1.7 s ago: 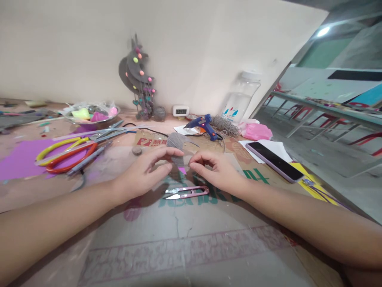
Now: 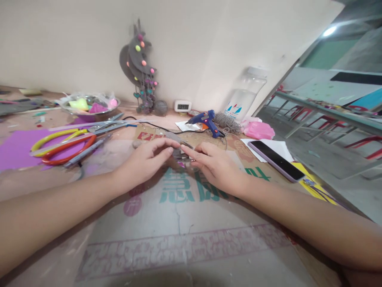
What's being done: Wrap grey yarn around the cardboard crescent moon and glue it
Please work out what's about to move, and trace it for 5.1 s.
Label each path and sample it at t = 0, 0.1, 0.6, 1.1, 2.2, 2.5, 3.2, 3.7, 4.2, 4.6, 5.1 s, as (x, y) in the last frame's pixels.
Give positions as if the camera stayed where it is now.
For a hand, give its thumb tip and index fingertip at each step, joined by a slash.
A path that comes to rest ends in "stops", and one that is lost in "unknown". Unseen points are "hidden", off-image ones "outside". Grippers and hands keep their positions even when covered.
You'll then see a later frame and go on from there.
grey yarn-wrapped crescent moon: (171, 138) (171, 138) (172, 138) (172, 137) (176, 138) (177, 137) (179, 136) (201, 124) (192, 129) (152, 129) (138, 121)
pink thread snips: (186, 158) (185, 158) (186, 158) (192, 151) (186, 150) (188, 147) (179, 202) (179, 202) (179, 202) (179, 202) (194, 176)
left hand: (172, 149)/(179, 148) (173, 149)/(180, 148) (173, 150)/(180, 149) (174, 148)/(179, 148) (183, 157)/(184, 156) (180, 151)/(178, 158) (172, 145)/(174, 153) (171, 142)/(174, 146) (178, 149)/(174, 137) (172, 140)/(162, 155) (157, 126)/(159, 137)
right hand: (194, 162)/(180, 147) (193, 162)/(181, 148) (197, 161)/(182, 153) (200, 156)/(189, 141) (195, 156)/(185, 142) (199, 152)/(188, 139) (188, 140)/(186, 151) (191, 141)/(201, 147) (179, 151)/(186, 156) (181, 157)/(176, 146) (198, 180)/(196, 175)

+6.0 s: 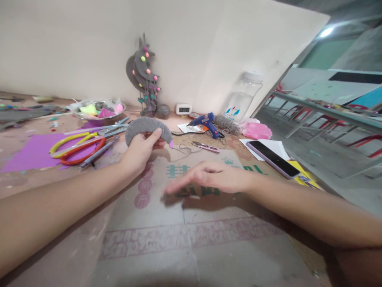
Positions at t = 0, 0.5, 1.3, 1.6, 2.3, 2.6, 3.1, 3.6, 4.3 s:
grey yarn-wrapped crescent moon: (148, 125) (150, 127) (153, 129) (154, 128) (154, 128) (155, 128) (158, 130) stops
blue hot glue gun: (206, 122) (206, 122) (206, 122) (206, 122) (206, 122) (206, 122) (206, 122) (206, 122) (213, 115)
left hand: (163, 128)/(165, 137) (166, 131)/(166, 142) (168, 133)/(167, 148) (168, 134)/(167, 148) (169, 134)/(168, 148) (170, 135)/(168, 151) (172, 137)/(169, 153) stops
right hand: (188, 180)/(166, 193) (224, 164)/(209, 156) (220, 170)/(210, 168) (204, 149)/(198, 147) (204, 180)/(190, 164) (199, 150)/(196, 151) (201, 126)/(201, 129) (221, 121)/(222, 118) (212, 125)/(213, 123)

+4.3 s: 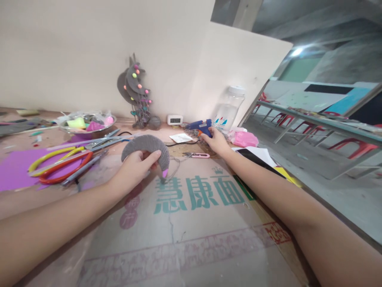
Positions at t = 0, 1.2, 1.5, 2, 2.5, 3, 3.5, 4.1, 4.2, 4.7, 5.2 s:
blue hot glue gun: (201, 126) (190, 169) (189, 168) (190, 169) (191, 168) (193, 166) (198, 157) (194, 130) stops
right hand: (201, 134)/(203, 132) (187, 175)/(191, 173) (186, 175)/(190, 173) (187, 176)/(188, 171) (187, 175)/(189, 172) (188, 174)/(188, 166) (193, 164)/(195, 163) (192, 134)/(195, 134) (192, 134)/(195, 136) (179, 174)/(178, 162) (172, 159)/(171, 167)

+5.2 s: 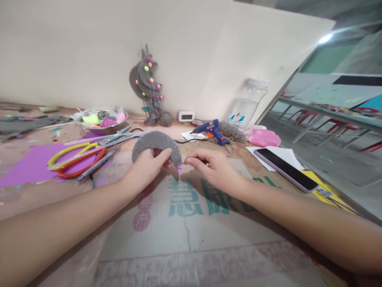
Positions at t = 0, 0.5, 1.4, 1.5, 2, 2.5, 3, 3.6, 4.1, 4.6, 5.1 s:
grey yarn-wrapped crescent moon: (158, 140) (162, 142) (163, 141) (165, 143) (177, 139) (171, 138) (168, 136) (168, 137) (170, 140) (171, 141) (169, 138)
left hand: (173, 149)/(171, 164) (176, 153)/(175, 165) (176, 153)/(174, 167) (179, 154)/(176, 168) (183, 163)/(180, 154) (186, 176)/(190, 157) (184, 172)/(185, 154) (184, 173)/(186, 156) (185, 171)/(188, 158) (185, 172)/(189, 160) (181, 161)/(185, 159)
right hand: (188, 159)/(186, 167) (187, 158)/(186, 163) (198, 149)/(190, 151) (192, 152)/(188, 156) (193, 154)/(196, 164) (192, 154)/(193, 164) (187, 169)/(186, 163) (189, 166)/(192, 171) (192, 166)/(191, 168) (192, 161)/(200, 172) (196, 154)/(192, 162)

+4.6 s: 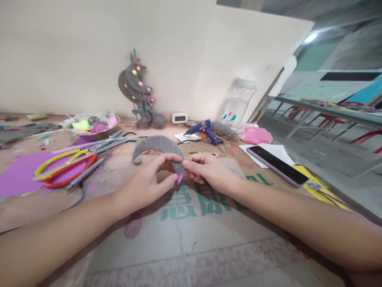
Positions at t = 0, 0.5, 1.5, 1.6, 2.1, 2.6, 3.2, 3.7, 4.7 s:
left hand: (175, 175)/(180, 162) (171, 163)/(176, 162) (171, 164)/(174, 163) (170, 165)/(175, 162) (177, 173)/(179, 160) (169, 158)/(178, 161) (177, 169)/(182, 174) (171, 157)/(174, 173) (166, 153)/(162, 174)
right hand: (181, 163)/(190, 173) (186, 155)/(182, 164) (180, 169)/(182, 176) (180, 169)/(181, 175) (183, 166)/(185, 174) (182, 167)/(183, 174) (184, 160)/(187, 168) (180, 166)/(181, 173) (216, 159)/(209, 154)

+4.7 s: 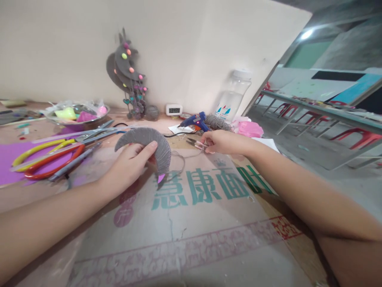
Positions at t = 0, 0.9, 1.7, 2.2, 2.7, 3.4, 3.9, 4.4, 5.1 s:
grey yarn-wrapped crescent moon: (148, 136) (149, 137) (149, 137) (146, 135) (141, 137) stops
pink thread snips: (199, 144) (200, 135) (208, 114) (181, 162) (173, 167) (173, 165) (173, 167) (175, 162) (172, 166)
right hand: (209, 151)/(202, 146) (196, 134)/(195, 140) (209, 109)/(207, 120) (180, 168)/(177, 154) (175, 172)/(175, 163) (174, 170)/(175, 161) (173, 172)/(176, 165) (177, 166)/(177, 158) (175, 172)/(178, 165)

